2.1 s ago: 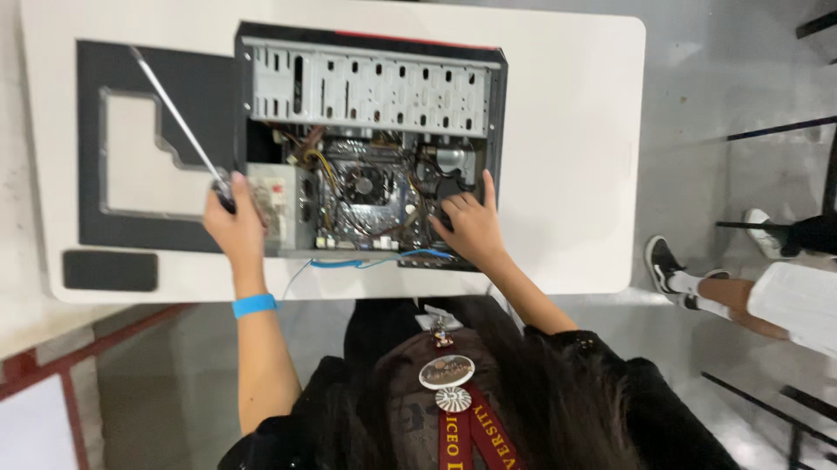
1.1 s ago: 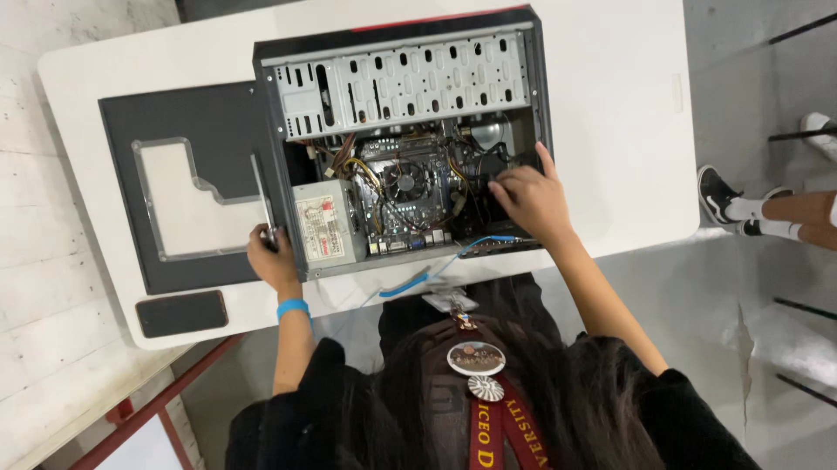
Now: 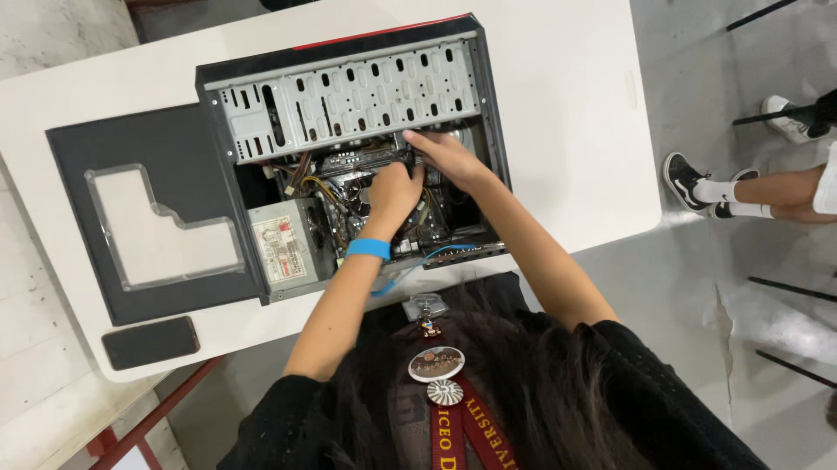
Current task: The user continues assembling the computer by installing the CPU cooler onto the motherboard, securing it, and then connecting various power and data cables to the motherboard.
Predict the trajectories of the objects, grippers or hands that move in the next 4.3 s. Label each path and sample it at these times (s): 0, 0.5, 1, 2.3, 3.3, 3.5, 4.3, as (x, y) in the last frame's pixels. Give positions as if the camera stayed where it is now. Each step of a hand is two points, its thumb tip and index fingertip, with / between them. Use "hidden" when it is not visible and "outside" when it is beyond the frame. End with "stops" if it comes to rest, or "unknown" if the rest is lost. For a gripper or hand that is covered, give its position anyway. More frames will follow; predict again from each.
bundle of multicolored power wires: (418, 167) (421, 173) (421, 172) (422, 170) (429, 181) stops
left hand: (424, 172)/(412, 190) (420, 166)/(416, 191) (420, 167)/(416, 192) (420, 162)/(412, 170) (447, 218)/(444, 217) (440, 220)/(443, 207) (435, 196)/(420, 166)
right hand: (401, 137)/(407, 141) (391, 140)/(393, 144) (394, 138)/(401, 137) (398, 134)/(411, 129) (437, 166)/(432, 148) (438, 183)/(427, 175) (461, 215)/(457, 211)

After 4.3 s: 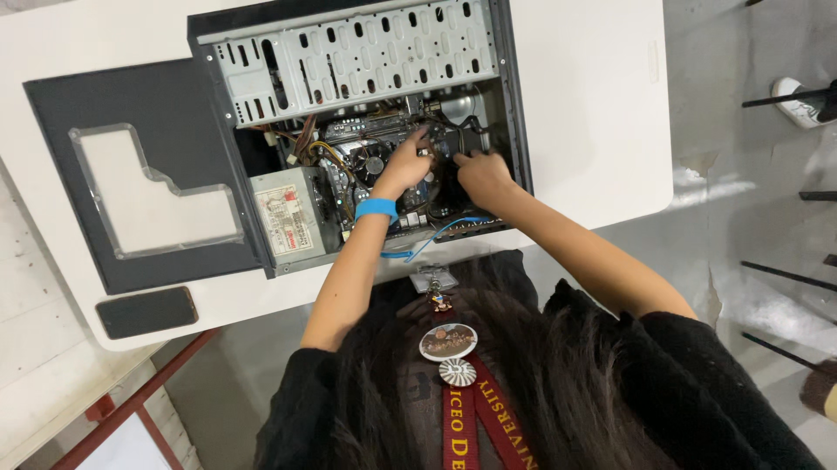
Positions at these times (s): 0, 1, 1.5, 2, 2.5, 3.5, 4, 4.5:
bundle of multicolored power wires: (430, 149) (448, 144) (423, 146) (448, 154) stops
left hand: (444, 168)/(428, 136) (482, 164)/(489, 157) (415, 170)/(421, 179) (394, 217)/(389, 226) (453, 141)/(454, 140) (440, 119)/(435, 85) (444, 119)/(443, 110) (447, 129)/(444, 125)
right hand: (469, 189)/(464, 184) (482, 156)/(476, 144) (476, 139)/(470, 138) (494, 183)/(494, 178) (456, 158)/(458, 156) (424, 163)/(428, 160) (436, 152)/(439, 149) (442, 177)/(440, 149)

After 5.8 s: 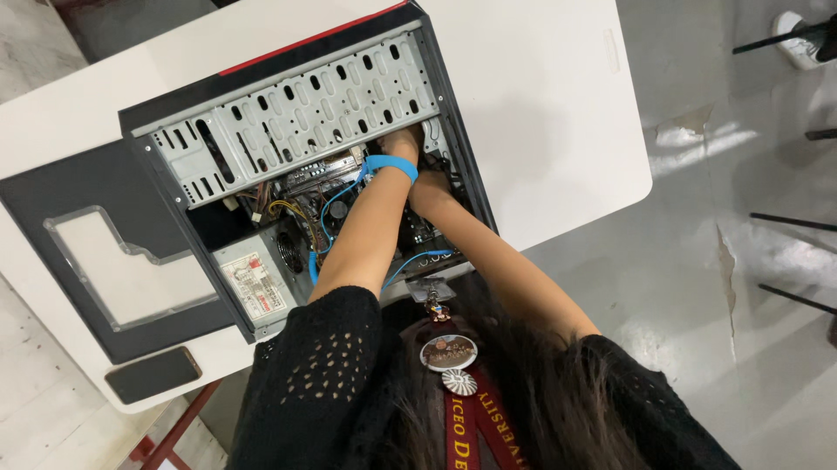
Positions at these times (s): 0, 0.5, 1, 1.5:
left hand: (400, 176)/(386, 165) (400, 154)/(390, 136) (427, 142)/(427, 140) (330, 283)/(352, 243)
right hand: (417, 200)/(416, 206) (403, 181)/(408, 187) (442, 233)/(425, 210) (525, 208)/(500, 179)

